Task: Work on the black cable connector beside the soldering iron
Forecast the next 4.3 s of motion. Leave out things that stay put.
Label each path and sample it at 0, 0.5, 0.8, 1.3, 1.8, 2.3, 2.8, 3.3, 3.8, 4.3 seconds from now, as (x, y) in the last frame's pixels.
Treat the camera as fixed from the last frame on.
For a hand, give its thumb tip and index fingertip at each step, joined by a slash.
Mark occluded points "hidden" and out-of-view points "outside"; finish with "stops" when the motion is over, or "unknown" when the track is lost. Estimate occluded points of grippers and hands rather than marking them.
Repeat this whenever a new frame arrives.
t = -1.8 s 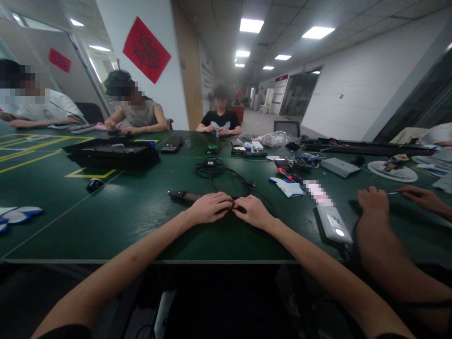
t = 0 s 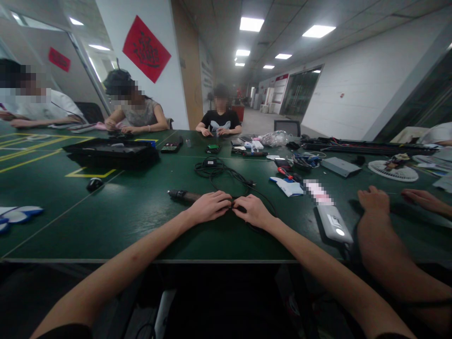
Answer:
dark soldering iron tool: (193, 198) (192, 197) (192, 197) (183, 195) (108, 205) (75, 218) (76, 218) (112, 205) (196, 196) (194, 191)
black power cable with connector: (242, 183) (240, 183) (240, 183) (240, 182) (230, 185) (230, 181) (229, 182) (230, 186) (240, 187) (239, 175)
left hand: (227, 210)/(231, 206) (229, 210)/(230, 206) (229, 209)/(231, 207) (219, 196)/(219, 195) (155, 180)/(151, 181) (122, 184)/(113, 188) (120, 175)/(114, 183) (168, 185)/(160, 187) (224, 217)/(221, 214) (211, 198)/(211, 199)
right hand: (235, 210)/(235, 209) (235, 210)/(234, 208) (235, 210)/(234, 208) (240, 200)/(237, 199) (241, 198)/(239, 197) (242, 198)/(239, 198) (242, 199)/(238, 198) (237, 207)/(233, 198) (257, 191)/(250, 186) (236, 191)/(237, 181)

